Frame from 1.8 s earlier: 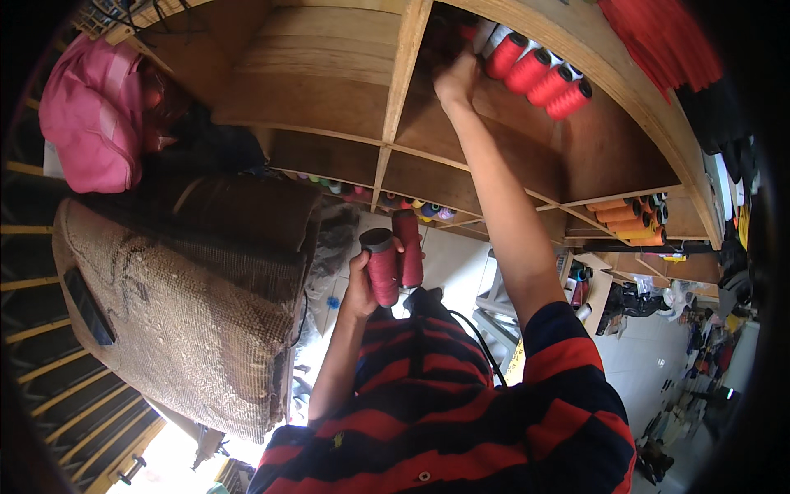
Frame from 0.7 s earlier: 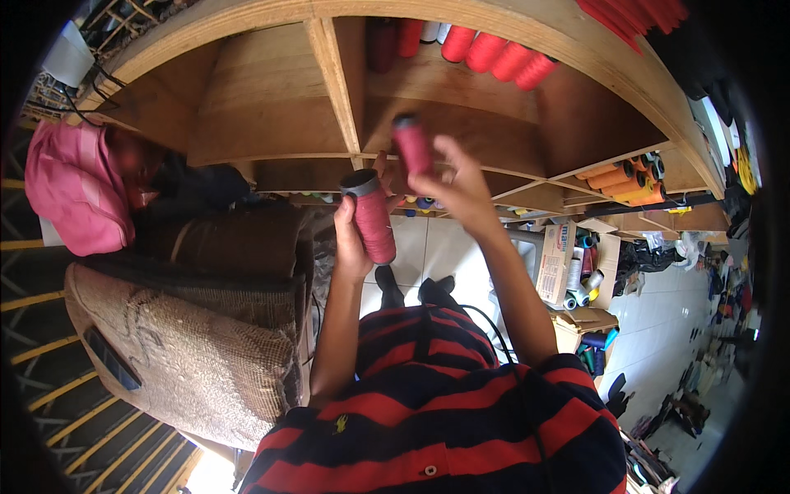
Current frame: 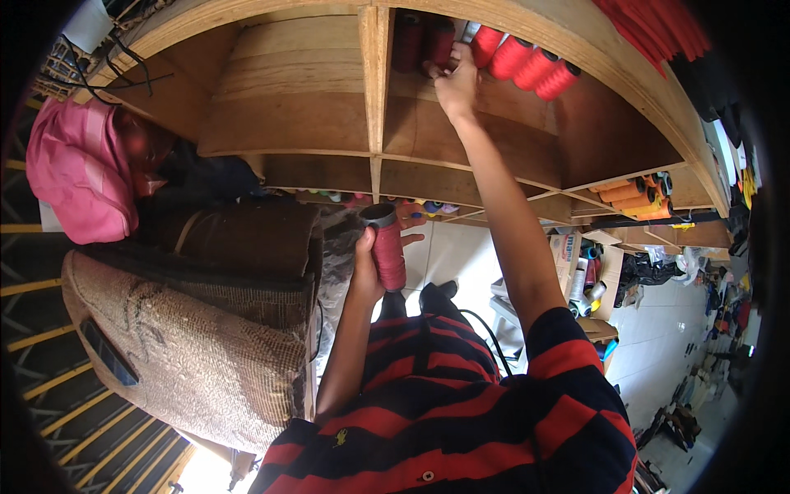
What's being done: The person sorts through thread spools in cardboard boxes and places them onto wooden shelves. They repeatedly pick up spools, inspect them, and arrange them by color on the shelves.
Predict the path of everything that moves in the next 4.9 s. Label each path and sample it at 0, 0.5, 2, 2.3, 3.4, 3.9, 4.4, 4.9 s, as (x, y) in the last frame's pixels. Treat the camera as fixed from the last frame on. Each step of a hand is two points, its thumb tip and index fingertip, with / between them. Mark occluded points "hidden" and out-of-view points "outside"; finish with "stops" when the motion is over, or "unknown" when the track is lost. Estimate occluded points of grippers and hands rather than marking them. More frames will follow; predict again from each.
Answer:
maroon thread spool with grey core: (385, 247) (390, 220) (456, 57) (457, 57) (433, 114) (441, 92) (460, 62) (455, 60)
left hand: (360, 226)/(407, 225) (351, 205)/(397, 195) (416, 216)/(427, 208) (418, 218)/(428, 209) (437, 121)/(420, 109) (450, 97)/(438, 78) (431, 71)/(424, 43) (429, 54)/(405, 27)
right hand: (428, 64)/(447, 46) (430, 183)/(432, 157) (431, 75)/(468, 60) (426, 69)/(466, 63) (423, 74)/(438, 56) (448, 95)/(457, 74) (448, 79)/(469, 65) (443, 78)/(465, 60)

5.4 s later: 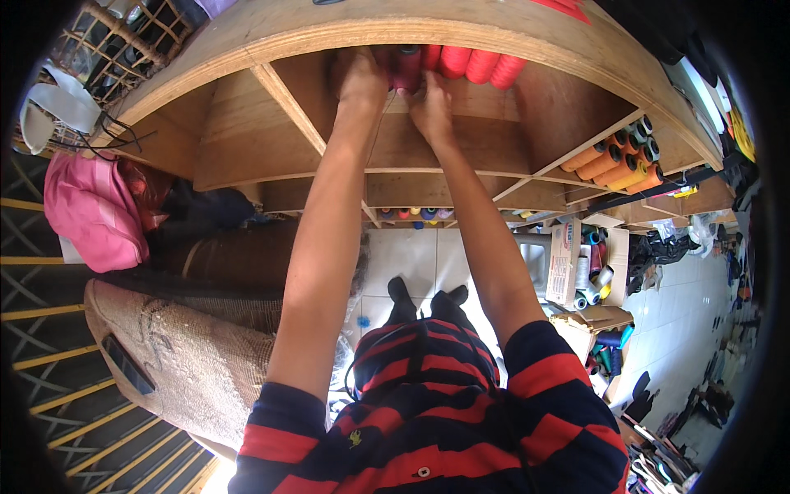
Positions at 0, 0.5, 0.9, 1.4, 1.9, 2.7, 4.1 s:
maroon thread spool with grey core: (406, 68) (406, 68) (411, 68) (380, 102) (373, 149) (412, 69) hidden
left hand: (376, 58)/(359, 42) (380, 72)/(374, 47) (391, 76)/(382, 64) (376, 102)/(363, 98) (357, 161)/(348, 162) (393, 100)/(387, 96) (459, 180)/(461, 170)
right hand: (400, 88)/(416, 69) (397, 91)/(415, 72) (403, 89)/(417, 74) (383, 86)/(394, 61) (366, 91)/(398, 68) (399, 87)/(420, 77) (558, 313)/(564, 307)

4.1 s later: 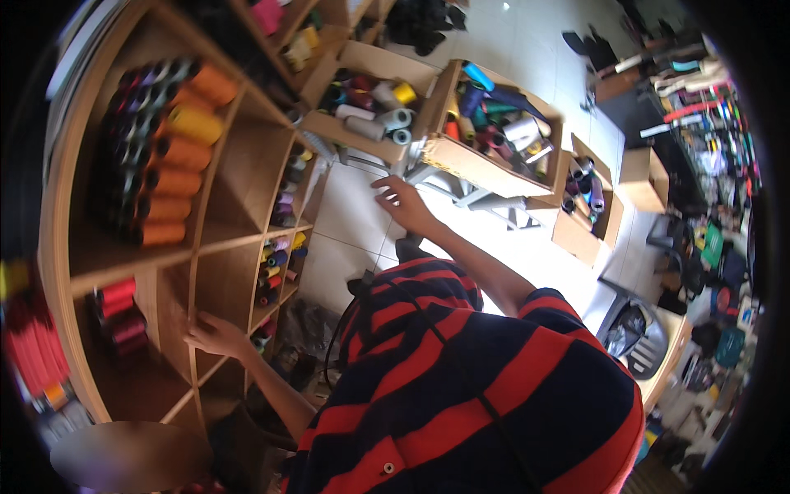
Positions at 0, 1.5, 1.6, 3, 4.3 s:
slim maroon thread spool: hidden (402, 130) (401, 131) (454, 129) (422, 154)
left hand: (200, 313)/(193, 309) (405, 117)/(399, 122) (405, 119)/(399, 124) (445, 102)/(458, 122) (428, 139)/(424, 150)
right hand: (377, 200)/(375, 187) (440, 160)/(437, 161) (442, 159)/(439, 160) (557, 178)/(558, 171) (496, 145)/(497, 133)

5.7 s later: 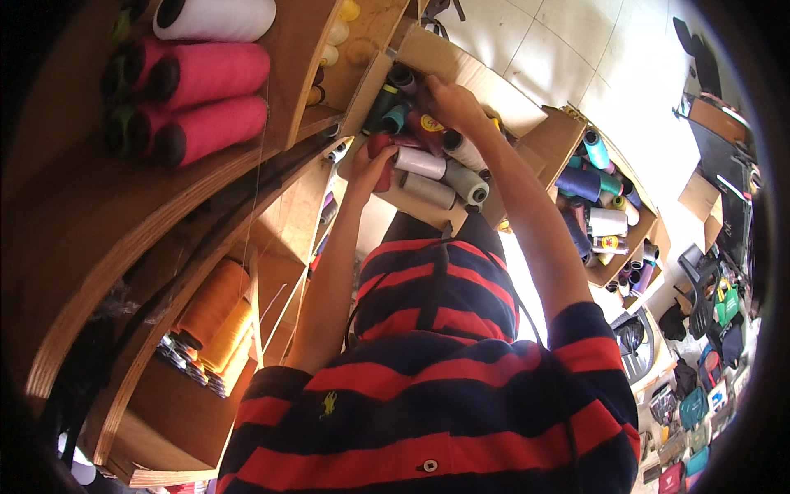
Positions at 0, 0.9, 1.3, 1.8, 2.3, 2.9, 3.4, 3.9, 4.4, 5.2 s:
slim maroon thread spool: (380, 161) (435, 264) (413, 345) (346, 411) (280, 408) (204, 361) (198, 349) (195, 348) (201, 369) (201, 369)
thick maroon thread spool: hidden (474, 266) (439, 369) (362, 434) (320, 438) (249, 405) (200, 370) stops
left hand: (395, 147)/(390, 142) (456, 255)/(444, 240) (400, 357)/(402, 332) (326, 427)/(333, 408) (286, 426)/(279, 408) (215, 363)/(213, 364) (210, 351)/(209, 360) (211, 350)/(212, 355) (198, 394)/(199, 392) (197, 400)/(202, 394)
right hand: (432, 102)/(431, 83) (493, 248)/(483, 225) (432, 338)/(418, 310) (357, 413)/(344, 400) (318, 421)/(291, 406) (246, 392)/(231, 378) (205, 360)/(189, 347) (208, 346)/(192, 340) stops

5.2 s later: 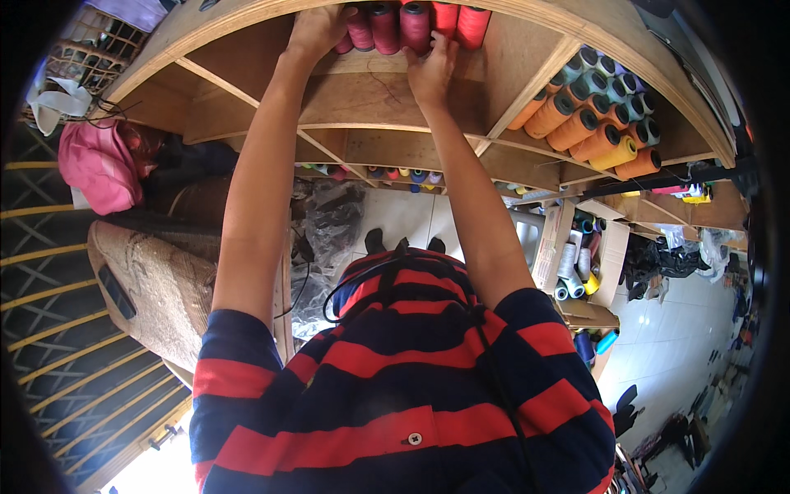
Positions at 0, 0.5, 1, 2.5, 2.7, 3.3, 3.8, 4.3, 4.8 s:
maroon thread spool with grey core: (359, 30) (362, 36) hidden (463, 135) (463, 135) hidden hidden hidden hidden
thick maroon thread spool: (415, 27) (414, 31) hidden (488, 112) (488, 112) hidden hidden hidden hidden
dark green thread spool: hidden hidden hidden (586, 363) (586, 363) (586, 363) (586, 363) (583, 358) (576, 340)
left hand: (358, 1)/(372, 16) (377, 22)/(368, 8) (376, 77)/(408, 64) (540, 393)/(529, 396) (554, 395)/(535, 399) (582, 382)/(569, 390) (578, 377)/(580, 372) (572, 343)/(574, 344) (569, 335)/(573, 330)
right hand: (403, 48)/(432, 32) (400, 49)/(433, 32) (410, 75)/(440, 57) (519, 406)/(522, 399) (521, 424)/(523, 418) (526, 436)/(530, 431) (539, 432)/(539, 427) (561, 391)/(569, 392) (551, 383)/(556, 383)

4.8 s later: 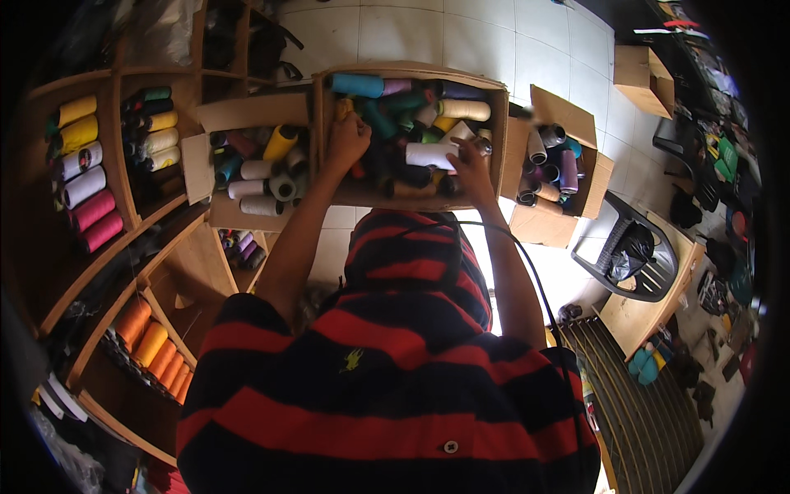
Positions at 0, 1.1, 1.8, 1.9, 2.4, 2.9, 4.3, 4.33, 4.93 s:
bright orange-red thread spool: (353, 157) (353, 157) (353, 157) (353, 157) (353, 157) hidden (281, 319) (282, 319) (209, 410)
dark navy thread spool: (460, 90) (451, 106) (465, 110) (459, 115) (431, 122) hidden hidden hidden hidden
left hand: (371, 132)/(364, 121) (424, 117)/(430, 91) (425, 113)/(419, 91) (420, 115)/(412, 98) (372, 189)/(372, 163) (346, 236)/(341, 222) (276, 325)/(271, 327) (274, 328)/(267, 330) (223, 435)/(214, 437)
right hand: (446, 157)/(451, 139) (439, 123)/(451, 91) (461, 128)/(471, 108) (462, 134)/(472, 111) (427, 164)/(426, 141) (402, 191)/(402, 167) (306, 297)/(294, 292) (299, 307)/(286, 302) (217, 434)/(204, 430)

